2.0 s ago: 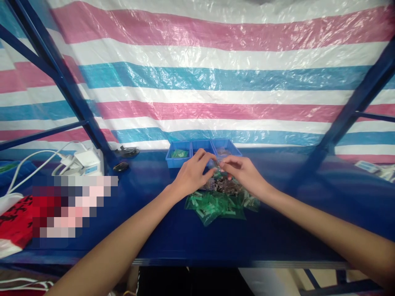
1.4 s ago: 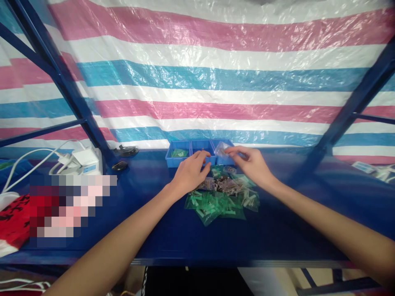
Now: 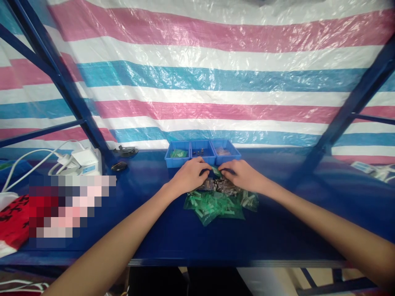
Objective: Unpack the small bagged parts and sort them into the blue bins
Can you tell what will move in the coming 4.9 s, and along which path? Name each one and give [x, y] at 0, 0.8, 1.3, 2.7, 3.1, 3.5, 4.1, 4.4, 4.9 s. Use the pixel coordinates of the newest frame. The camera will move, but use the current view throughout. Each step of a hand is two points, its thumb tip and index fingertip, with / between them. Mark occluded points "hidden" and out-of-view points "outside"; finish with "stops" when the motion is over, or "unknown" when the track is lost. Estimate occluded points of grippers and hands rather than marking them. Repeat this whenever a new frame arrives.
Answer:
small green bag of wall plugs: [216, 171] [213, 162] [215, 163] [214, 166] [212, 168] [215, 162] [216, 160] [215, 160] [213, 159]
left hand: [209, 171]/[213, 170] [206, 159]/[208, 155] [212, 158]/[211, 159] [213, 161]/[211, 165] [210, 162]/[207, 167] [215, 170]/[213, 159] [209, 165]/[215, 162] [210, 165]/[211, 157] [211, 166]/[206, 167]
right hand: [224, 173]/[216, 176] [217, 164]/[215, 164] [217, 165]/[222, 170] [217, 164]/[218, 169] [216, 167]/[217, 171] [218, 163]/[221, 167] [220, 161]/[221, 168] [219, 161]/[220, 162] [221, 167]/[217, 149]

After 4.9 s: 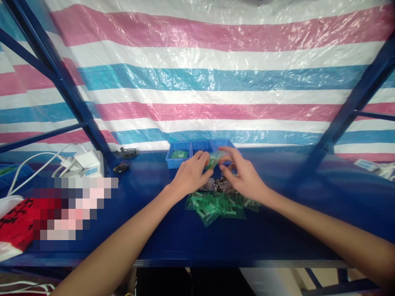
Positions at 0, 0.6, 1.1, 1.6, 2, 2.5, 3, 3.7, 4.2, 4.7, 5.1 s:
small green bag of wall plugs: [214, 160] [218, 162] [196, 142] [187, 149] [179, 154] stops
small clear bag of fasteners: hidden hidden [227, 173] [226, 174] [226, 174] [222, 160] [219, 161] [217, 158] [220, 161] [216, 159] [220, 166]
left hand: [212, 167]/[208, 168] [218, 162]/[205, 174] [194, 146]/[190, 147] [183, 151]/[183, 150] [204, 159]/[207, 156] [216, 166]/[216, 169] [217, 169]/[219, 159] [213, 163]/[215, 155] [217, 170]/[221, 161] [214, 165]/[218, 156] [216, 169]/[220, 166]
right hand: [222, 167]/[218, 150] [222, 158]/[224, 166] [223, 159]/[222, 157] [228, 173]/[225, 175] [229, 172]/[227, 177] [226, 158]/[226, 161] [223, 159]/[225, 159] [220, 161]/[219, 167] [220, 161]/[219, 168] [219, 164]/[218, 164] [225, 164]/[221, 164]

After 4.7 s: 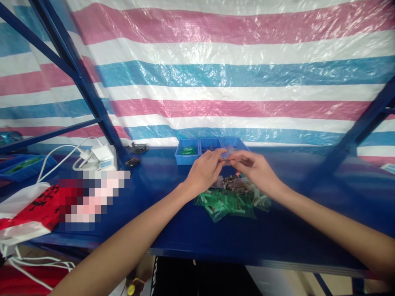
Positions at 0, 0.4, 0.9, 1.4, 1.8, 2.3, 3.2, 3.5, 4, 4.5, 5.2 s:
small clear bag of fasteners: [226, 156] [229, 163] [236, 148] [234, 150] [234, 150] [234, 150] hidden hidden hidden hidden hidden
small clear bag of silver screws: hidden hidden hidden [218, 178] [218, 175] [224, 165] [227, 166] [230, 165] [226, 157] [231, 149] [233, 150]
left hand: [223, 162]/[228, 153] [225, 167]/[230, 164] [221, 168]/[225, 165] [225, 182]/[221, 175] [224, 178]/[223, 175] [226, 166]/[223, 157] [224, 167]/[234, 156] [228, 172]/[238, 153] [219, 162]/[227, 152] [216, 159]/[219, 151] [206, 175]/[202, 168]
right hand: [229, 161]/[228, 161] [235, 161]/[231, 162] [246, 147]/[241, 144] [230, 168]/[224, 171] [226, 173]/[223, 177] [227, 164]/[227, 169] [227, 165]/[229, 168] [230, 160]/[231, 163] [232, 156]/[229, 161] [238, 149]/[233, 152] [226, 173]/[219, 172]

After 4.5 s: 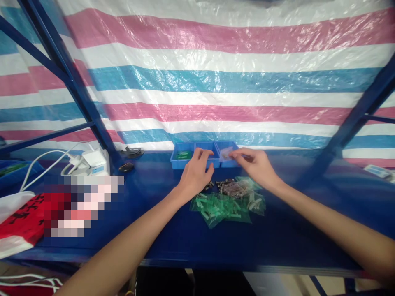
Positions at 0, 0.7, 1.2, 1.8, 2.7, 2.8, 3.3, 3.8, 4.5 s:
small clear bag of hardware: hidden [196, 176] [198, 170] [214, 170] [219, 166] [219, 166] [219, 166] [223, 168] [221, 162]
left hand: [212, 163]/[215, 156] [202, 179]/[198, 172] [200, 172]/[202, 170] [223, 167]/[217, 162] [222, 170]/[219, 161] [222, 170]/[218, 161] [218, 164]/[213, 160] [229, 180]/[229, 160] [222, 173]/[221, 156]
right hand: [233, 153]/[228, 156] [222, 177]/[215, 176] [216, 188]/[210, 185] [224, 173]/[219, 172] [226, 168]/[223, 171] [226, 168]/[223, 171] [223, 166]/[225, 171] [223, 167]/[225, 172] [225, 164]/[223, 161]

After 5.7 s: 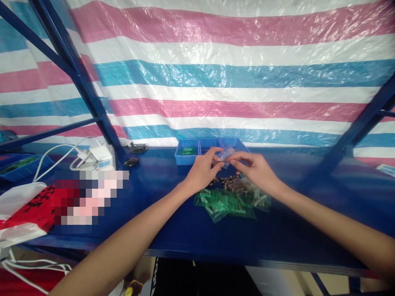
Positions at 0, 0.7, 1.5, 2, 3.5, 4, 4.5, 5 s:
small clear bag of hardware: [225, 156] [232, 150] stops
small clear bag of dark parts: hidden [215, 179] [222, 176] [224, 167] [226, 163] [226, 163] [219, 148] [209, 149]
left hand: [224, 163]/[225, 152] [220, 181]/[220, 174] [222, 175]/[220, 175] [230, 167]/[223, 170] [225, 163]/[230, 162] [230, 163]/[230, 161] [215, 155]/[216, 151] [207, 169]/[208, 167]
right hand: [229, 160]/[226, 162] [234, 161]/[228, 161] [226, 174]/[223, 178] [228, 168]/[225, 168] [226, 163]/[226, 168] [227, 162]/[224, 163] [223, 150]/[224, 151] [213, 148]/[209, 150]

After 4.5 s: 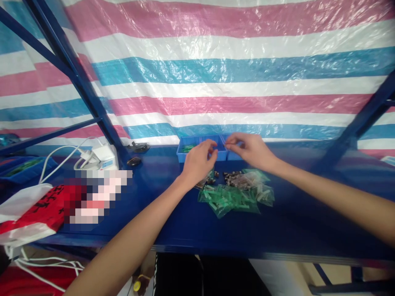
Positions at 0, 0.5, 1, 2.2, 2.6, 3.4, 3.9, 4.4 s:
small clear bag of dark parts: [221, 145] [210, 146] [210, 147] hidden hidden hidden hidden hidden
small green bag of wall plugs: [209, 176] [209, 176] [208, 171] [217, 159] [226, 158] [228, 157] stops
left hand: [216, 152]/[218, 148] [209, 166]/[210, 164] [210, 174]/[208, 167] [216, 153]/[216, 153] [224, 158]/[224, 148] [224, 158]/[221, 158] [226, 159]/[224, 159] [227, 163]/[221, 158]
right hand: [225, 146]/[225, 148] [214, 145]/[210, 147] [227, 162]/[226, 166] [226, 168]/[223, 162] [230, 159]/[232, 165] [233, 162]/[225, 152] [233, 161]/[232, 161] [232, 157]/[237, 158]

